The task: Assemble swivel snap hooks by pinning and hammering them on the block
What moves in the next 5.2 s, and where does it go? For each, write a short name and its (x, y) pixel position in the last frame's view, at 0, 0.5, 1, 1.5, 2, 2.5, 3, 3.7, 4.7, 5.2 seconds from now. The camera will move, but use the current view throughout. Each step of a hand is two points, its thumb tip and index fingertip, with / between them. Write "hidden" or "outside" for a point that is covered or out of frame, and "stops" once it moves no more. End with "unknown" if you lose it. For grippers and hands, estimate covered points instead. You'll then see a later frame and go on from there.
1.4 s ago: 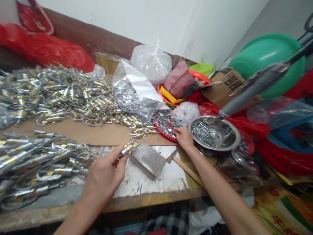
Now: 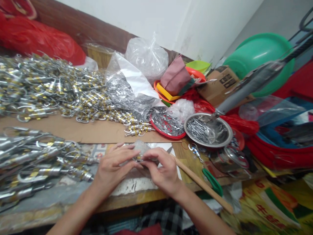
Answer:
swivel snap hook with brass band: (139, 158) (143, 163) (140, 171) (144, 170) (145, 175) (144, 172) (145, 174) (143, 171) (146, 173) (146, 170)
small wooden-handled hammer: (196, 178) (196, 178) (196, 178) (196, 178) (196, 178) (196, 178) (189, 172) (183, 165) (178, 165) (186, 172)
left hand: (137, 161)/(141, 153) (136, 162)/(138, 162) (137, 169)/(139, 173) (143, 172)/(137, 153) (144, 167)/(135, 148) (143, 167)/(129, 145) (143, 169)/(130, 146) (144, 167)/(131, 146) (141, 169)/(141, 170) (143, 169)/(144, 166)
right hand: (146, 159)/(143, 160) (154, 172)/(144, 170) (155, 174)/(141, 174) (145, 177)/(144, 171) (169, 131)/(165, 131) (166, 131)/(164, 129) (138, 165)/(136, 163) (181, 167)/(179, 163) (170, 148)/(167, 147) (165, 127)/(166, 124)

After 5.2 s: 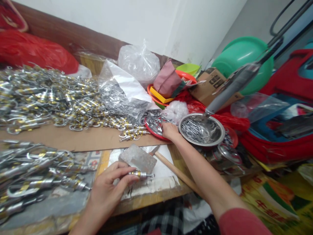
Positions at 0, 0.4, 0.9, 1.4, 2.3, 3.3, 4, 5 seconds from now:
swivel snap hook with brass band: (140, 174) (141, 172) (135, 169) (137, 172) (137, 178) (137, 175) (132, 171) (136, 176)
left hand: (137, 174)/(139, 171) (134, 176)/(139, 171) (134, 174)/(139, 164) (134, 170)/(134, 172) (137, 172)/(127, 153) stops
right hand: (160, 130)/(162, 127) (161, 132)/(157, 129) (140, 169)/(137, 168) (149, 181)/(139, 177) (162, 127)/(162, 124) (157, 127)/(158, 124) (141, 173)/(134, 179) (148, 179)/(139, 182)

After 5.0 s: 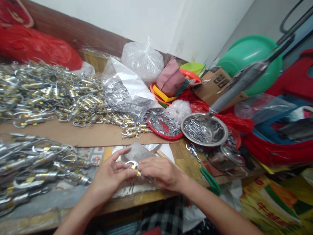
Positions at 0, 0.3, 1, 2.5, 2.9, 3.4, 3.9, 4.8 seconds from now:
swivel snap hook with brass band: (138, 172) (139, 173) (139, 172) (144, 169) (139, 168) (143, 172) (143, 172) (142, 178)
small wooden-handled hammer: (160, 153) (160, 153) (175, 162) (190, 175) stops
left hand: (139, 170)/(132, 149) (139, 169)/(131, 149) (139, 170)/(131, 149) (141, 170)/(141, 160) (141, 172)/(144, 166) (141, 173)/(137, 182) (139, 175)/(140, 180) (141, 180)/(142, 187)
right hand: (150, 175)/(142, 178) (155, 175)/(145, 177) (180, 172)/(175, 156) (160, 136)/(158, 135) (146, 167)/(137, 171) (154, 184)/(145, 180) (153, 176)/(143, 172) (152, 189)/(142, 185)

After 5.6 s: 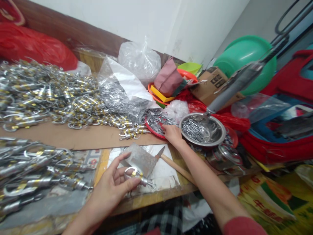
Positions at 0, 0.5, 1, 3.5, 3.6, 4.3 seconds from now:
swivel snap hook with brass band: (140, 178) (139, 175) (140, 177) hidden (22, 140) (22, 140)
swivel snap hook with brass band: hidden hidden hidden (125, 133) (128, 131) (137, 167)
right hand: (165, 130)/(161, 128) (164, 130)/(162, 128) (142, 168)/(139, 171) (128, 138)/(128, 133) (128, 136)/(128, 131) (159, 131)/(158, 129)

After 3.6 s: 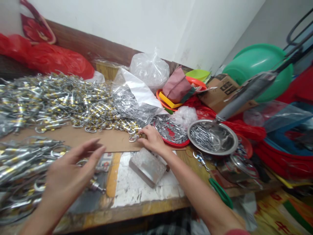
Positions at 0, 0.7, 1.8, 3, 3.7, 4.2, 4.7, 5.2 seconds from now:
swivel snap hook with brass band: (138, 136) (147, 172) (143, 174) (150, 183) (151, 181) (150, 183) (149, 182) (143, 178)
right hand: (137, 140)/(138, 135) (167, 136)/(166, 134) (148, 173)/(144, 174) (162, 196)/(151, 193) (152, 187)/(150, 184) (176, 136)/(170, 133) (158, 167)/(155, 167) (154, 184)/(144, 177)

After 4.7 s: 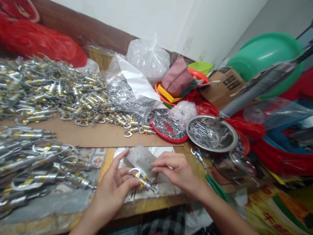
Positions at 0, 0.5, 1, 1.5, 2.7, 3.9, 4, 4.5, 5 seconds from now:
swivel snap hook with brass band: (144, 181) (138, 177) (142, 181) (140, 180) (143, 180) (142, 179) (142, 178) (145, 177) (146, 175)
small wooden-handled hammer: (199, 188) (199, 188) (199, 188) (199, 188) (199, 188) (184, 180) (189, 174) (192, 178) (192, 178)
left hand: (140, 175)/(128, 151) (140, 176)/(128, 152) (140, 176)/(129, 152) (140, 175)/(130, 152) (141, 176)/(129, 152) (139, 174)/(130, 152) (140, 176)/(134, 158) (140, 174)/(142, 175) (142, 178)/(142, 163)
right hand: (154, 165)/(151, 166) (149, 184)/(139, 176) (152, 180)/(143, 178) (143, 172)/(143, 177) (163, 165)/(160, 163) (183, 182)/(175, 166) (184, 176)/(180, 162) (166, 130)/(166, 130) (160, 146)/(157, 145)

